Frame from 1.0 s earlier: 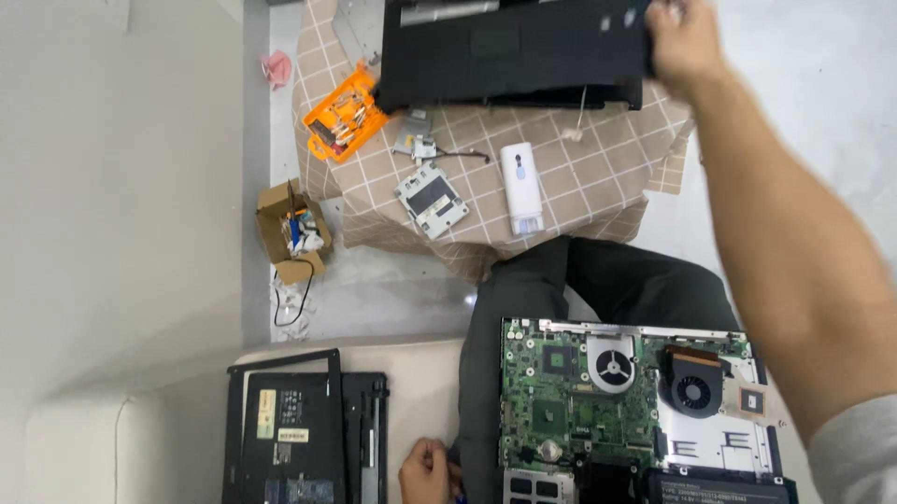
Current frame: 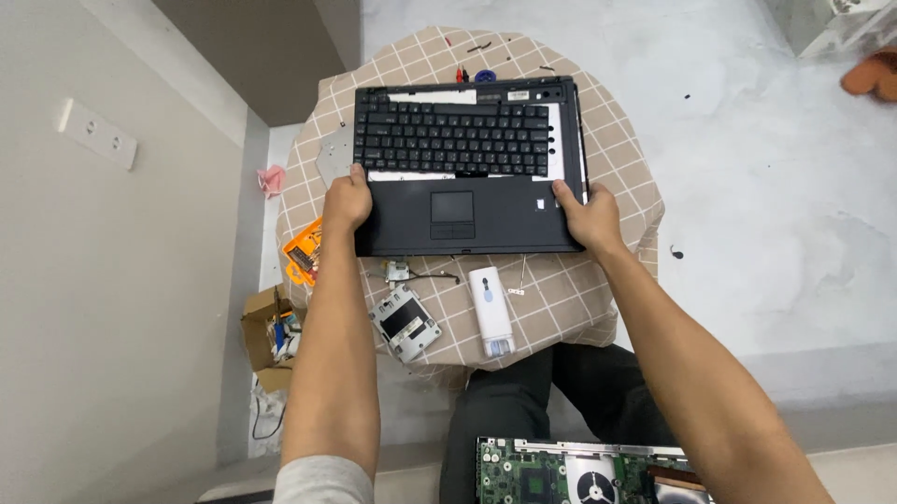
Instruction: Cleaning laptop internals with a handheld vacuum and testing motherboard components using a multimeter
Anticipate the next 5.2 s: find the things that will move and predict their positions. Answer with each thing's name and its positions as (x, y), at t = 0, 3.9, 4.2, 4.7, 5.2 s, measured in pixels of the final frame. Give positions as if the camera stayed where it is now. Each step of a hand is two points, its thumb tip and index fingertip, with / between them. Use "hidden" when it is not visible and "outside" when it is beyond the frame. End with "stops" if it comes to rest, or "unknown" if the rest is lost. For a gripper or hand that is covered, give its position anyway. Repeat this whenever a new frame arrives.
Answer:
black laptop palmrest with keyboard: (465, 171) (430, 166) (440, 171) (452, 192) (500, 345)
black digital multimeter: hidden outside outside (885, 366) outside
left hand: (355, 166)/(361, 188) (408, 210)/(403, 205) (414, 211)/(396, 216) (378, 205)/(371, 204) outside
right hand: (551, 180)/(573, 197) outside outside outside outside

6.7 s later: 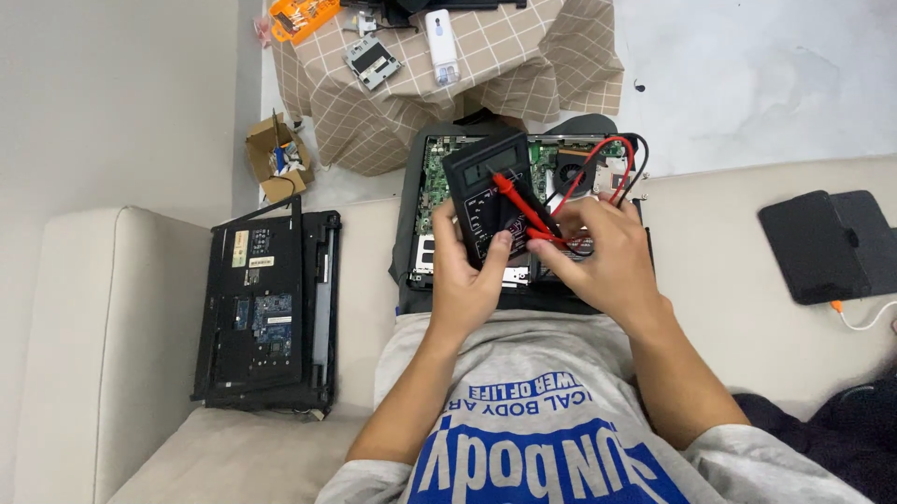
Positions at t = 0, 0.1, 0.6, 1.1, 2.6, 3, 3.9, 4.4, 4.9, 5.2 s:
black digital multimeter: (493, 196) (505, 200) (474, 199) (495, 217) (464, 210) (445, 216) (502, 223) (455, 235) (417, 207) (438, 223)
red test probe: (523, 207) (530, 215) (641, 140) (659, 209) (747, 132) (729, 179) (511, 216) (693, 163) (797, 221) (865, 259)
black test probe: (537, 207) (541, 212) (660, 155) (636, 214) (764, 130) (750, 182) (520, 210) (721, 157) (646, 194) (612, 211)
left hand: (502, 237)/(476, 203) (507, 238)/(482, 202) (473, 229)/(452, 202) (496, 252)/(475, 213) (473, 245)/(451, 213) (449, 239)/(428, 208) (520, 267)/(495, 224) (460, 249)/(436, 219) (411, 207)/(410, 202) (427, 219)/(416, 210)
right hand: (531, 245)/(558, 222) (530, 237)/(554, 226) (625, 176)/(614, 180) (591, 237)/(610, 245) (742, 169)/(713, 194) (719, 219)/(711, 235) (518, 239)/(529, 236) (693, 197)/(677, 199) (875, 244)/(873, 258) (866, 233)/(835, 245)

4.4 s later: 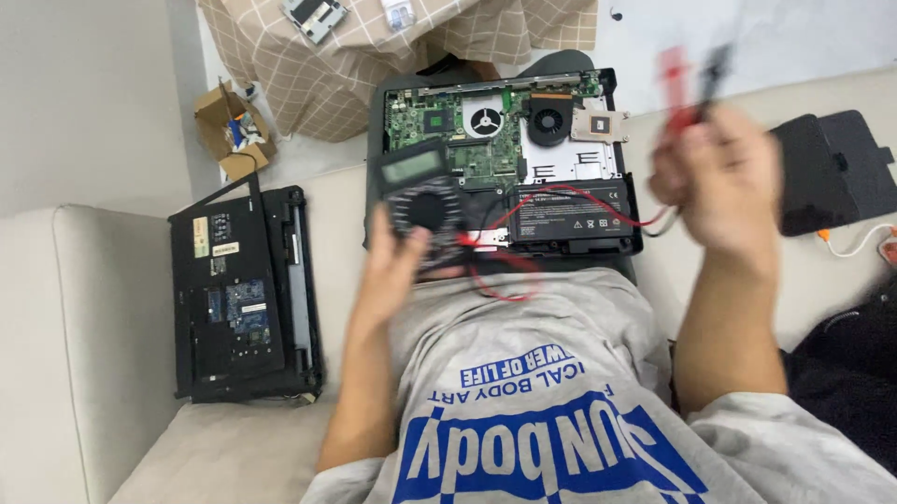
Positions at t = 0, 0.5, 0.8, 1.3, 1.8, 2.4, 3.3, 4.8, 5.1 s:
black digital multimeter: (423, 204) (382, 176) (407, 190) stops
red test probe: (677, 101) (793, 158) (866, 194) (516, 186) (406, 138) (420, 139) (453, 127) (459, 134) (461, 136)
black test probe: (709, 91) (626, 141) (589, 163) (543, 191) (592, 131) (586, 102) (540, 146) stops
left hand: (427, 222)/(400, 190) (373, 177)/(373, 171) (392, 189)/(381, 179) (501, 219)/(496, 188) (413, 155)/(390, 127) (421, 156)/(422, 150) (454, 130)/(461, 129) (462, 138)/(468, 132) (464, 138)/(469, 133)
right hand: (678, 141)/(660, 144) (874, 174)/(871, 191) (868, 165)/(833, 182) (535, 211)/(532, 217) (586, 133)/(595, 114) (584, 95)/(569, 111) (521, 146)/(526, 144) stops

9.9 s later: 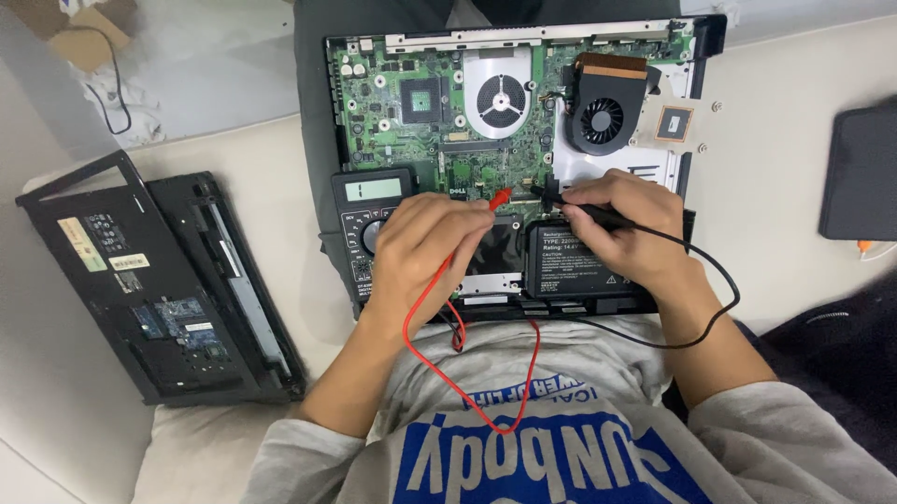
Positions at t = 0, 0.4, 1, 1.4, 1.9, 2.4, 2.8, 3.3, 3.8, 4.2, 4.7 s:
red test probe: (482, 218) (482, 218) (499, 197) (497, 197) (496, 195) (492, 197) (495, 195) (496, 195) (493, 213) (510, 246) (513, 261)
black test probe: (591, 210) (595, 208) (607, 192) (605, 190) (605, 190) (600, 188) (601, 189) (602, 189) (670, 198) (749, 235) (783, 250)
left hand: (487, 221)/(497, 220) (488, 219)/(498, 218) (502, 205)/(514, 198) (498, 204)/(510, 195) (499, 206)/(510, 199) (497, 205)/(508, 196) (497, 205)/(508, 198) (500, 206)/(509, 199) (496, 220)/(504, 219) (509, 252)/(509, 247) (510, 275)/(510, 269)
right hand: (565, 201)/(564, 198) (572, 196)/(572, 195) (585, 181)/(587, 176) (586, 178)/(587, 174) (586, 181)/(586, 174) (585, 180)/(585, 173) (584, 182)/(585, 175) (586, 181)/(587, 175) (657, 189)/(660, 185) (748, 224)/(748, 224) (785, 242)/(771, 239)

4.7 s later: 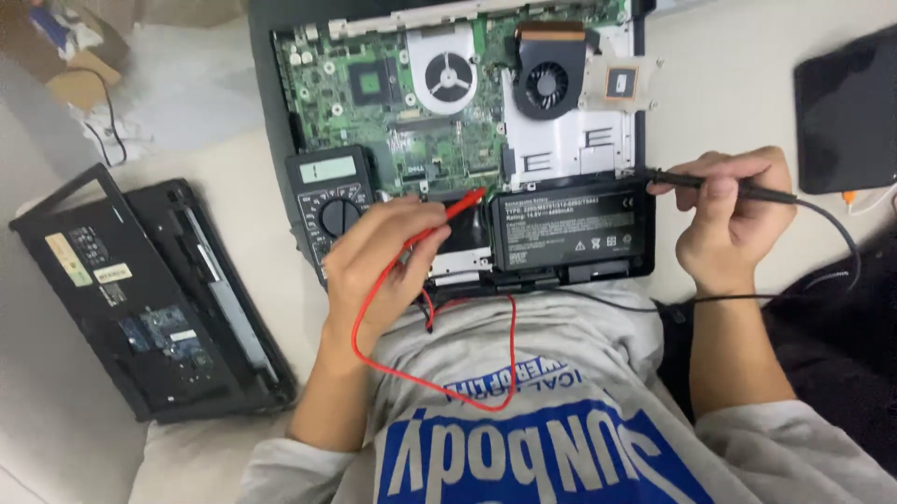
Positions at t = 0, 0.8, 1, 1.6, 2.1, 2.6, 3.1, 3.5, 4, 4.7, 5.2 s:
red test probe: (446, 216) (476, 251) (502, 270) (456, 267) (353, 270) (374, 211) (385, 183) (388, 184) (385, 187) (380, 178) (382, 177)
black test probe: (722, 188) (769, 217) (767, 234) (691, 225) (617, 202) (517, 192) (490, 174) (490, 171) (492, 171) (490, 165) (484, 165)
left hand: (444, 230)/(444, 224) (472, 256)/(460, 245) (495, 272)/(483, 261) (447, 269)/(433, 261) (351, 277)/(334, 288) (367, 226)/(368, 232) (383, 185)/(386, 191) (385, 192)/(388, 199) (378, 198)/(386, 202) (374, 188)/(382, 192) (377, 187)/(385, 191)
right hand: (719, 177)/(713, 182) (770, 206)/(758, 212) (762, 225)/(759, 226) (674, 225)/(675, 214) (601, 207)/(608, 195) (500, 198)/(512, 190) (471, 181)/(481, 175) (475, 175)/(489, 171) (477, 170)/(486, 168) (472, 165)/(481, 159) (470, 163)/(478, 157)

